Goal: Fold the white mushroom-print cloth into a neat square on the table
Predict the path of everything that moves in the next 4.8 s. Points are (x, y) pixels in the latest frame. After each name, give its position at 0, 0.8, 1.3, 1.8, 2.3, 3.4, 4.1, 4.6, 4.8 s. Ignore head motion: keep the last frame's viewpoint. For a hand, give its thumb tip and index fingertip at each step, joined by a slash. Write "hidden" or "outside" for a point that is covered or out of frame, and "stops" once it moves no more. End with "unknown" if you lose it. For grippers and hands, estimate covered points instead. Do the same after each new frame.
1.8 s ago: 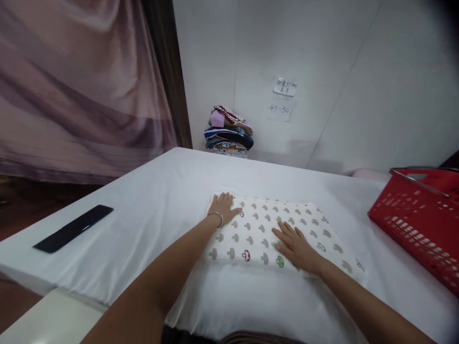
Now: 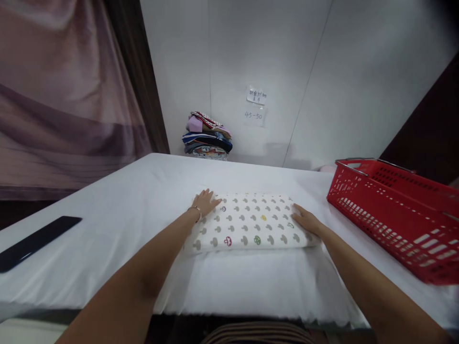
white mushroom-print cloth: (251, 222) (257, 224) (250, 223) (245, 224) (220, 213) (220, 226) (220, 232) stops
left hand: (220, 201)/(213, 192) (228, 239)/(219, 226) (267, 198)/(268, 202) (243, 180)/(258, 188) (186, 202)/(207, 209) (199, 216)/(196, 211) (197, 216)/(197, 209) (195, 222)/(199, 210) (194, 221)/(197, 211)
right hand: (293, 214)/(294, 205) (307, 227)/(304, 224) (305, 213)/(304, 206) (268, 190)/(264, 173) (177, 253)/(176, 226) (209, 199)/(206, 195) (194, 194)/(191, 194) (191, 192)/(191, 194) (190, 197)/(190, 200)

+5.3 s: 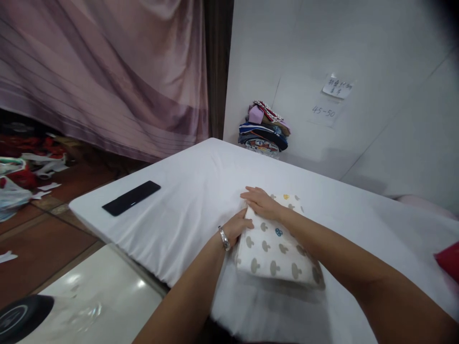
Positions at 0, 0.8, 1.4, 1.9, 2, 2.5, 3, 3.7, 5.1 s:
white mushroom-print cloth: (278, 241) (276, 240) (273, 233) (282, 232) (282, 232) (279, 233) (282, 235) (327, 254) (342, 262)
left hand: (255, 228)/(259, 211) (252, 221)/(248, 220) (251, 220)/(245, 219) (257, 237)/(250, 216) (267, 257)/(266, 234) (253, 262)/(261, 240) (257, 240)/(251, 224) outside/(337, 326) (285, 244)/(275, 247)
right hand: (247, 201)/(238, 198) (233, 203)/(238, 203) (268, 211)/(265, 201) (322, 275)/(323, 244) (313, 282)/(319, 251) (317, 285)/(305, 252) (329, 257)/(324, 235) (354, 233)/(338, 211) (360, 317)/(344, 292)

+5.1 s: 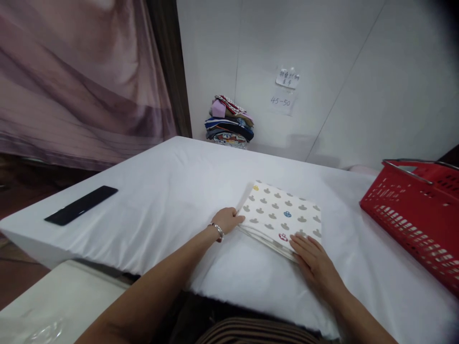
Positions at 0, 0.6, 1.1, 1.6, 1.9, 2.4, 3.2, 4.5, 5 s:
white mushroom-print cloth: (282, 219) (282, 219) (295, 233) (298, 229) (296, 229) (297, 227) (297, 227) (297, 227) (304, 225)
left hand: (243, 218)/(236, 222) (251, 207)/(241, 202) (275, 249)/(266, 250) (255, 211)/(258, 200) (252, 206)/(257, 204) (258, 202)/(262, 193) (275, 219)/(274, 202) (301, 246)/(301, 226) (305, 259)/(309, 239)
right hand: (297, 256)/(287, 241) (316, 231)/(323, 220) (321, 214)/(320, 199) (268, 235)/(265, 216) (268, 234)/(265, 216) (267, 234)/(265, 215) (295, 204)/(297, 192) (327, 209)/(326, 203) (338, 222)/(336, 232)

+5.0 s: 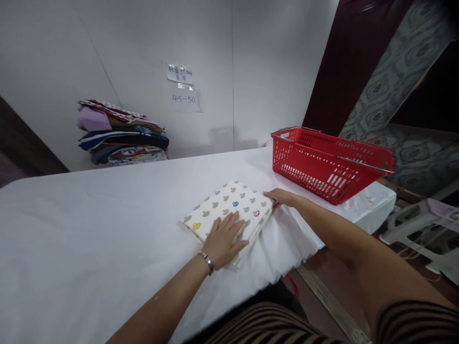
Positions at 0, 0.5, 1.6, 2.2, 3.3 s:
white mushroom-print cloth: (229, 216) (229, 216) (212, 219) stops
left hand: (246, 241)/(245, 221) (246, 247)/(247, 226) (244, 253)/(246, 232) (244, 240)/(244, 228) (222, 218)/(209, 204)
right hand: (261, 194)/(264, 202) (260, 197)/(265, 204) (250, 190)/(249, 184) (216, 201)/(215, 192) (227, 195)/(224, 190)

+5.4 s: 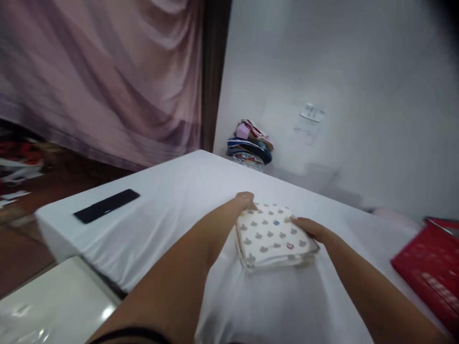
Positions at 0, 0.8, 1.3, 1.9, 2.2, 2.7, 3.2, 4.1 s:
white mushroom-print cloth: (273, 234) (294, 243) (304, 247) (319, 260) (325, 266) (322, 262) (304, 260) (300, 265)
right hand: (292, 219)/(289, 223) (312, 247)/(306, 249) (336, 267)/(322, 262) (318, 281)/(321, 259) (323, 285)/(324, 261) (335, 272)/(326, 261) (323, 272)/(323, 262) (319, 273)/(320, 261)

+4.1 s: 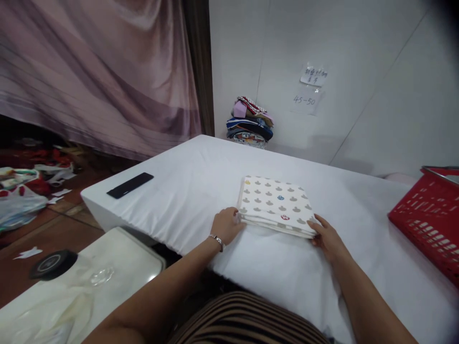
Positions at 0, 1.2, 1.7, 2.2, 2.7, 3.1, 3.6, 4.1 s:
left hand: (243, 223)/(238, 214) (240, 214)/(237, 219) (238, 216)/(235, 219) (238, 215)/(235, 218) (240, 218)/(235, 220) (236, 216)/(235, 213) (246, 220)/(254, 220) (252, 214)/(251, 216)

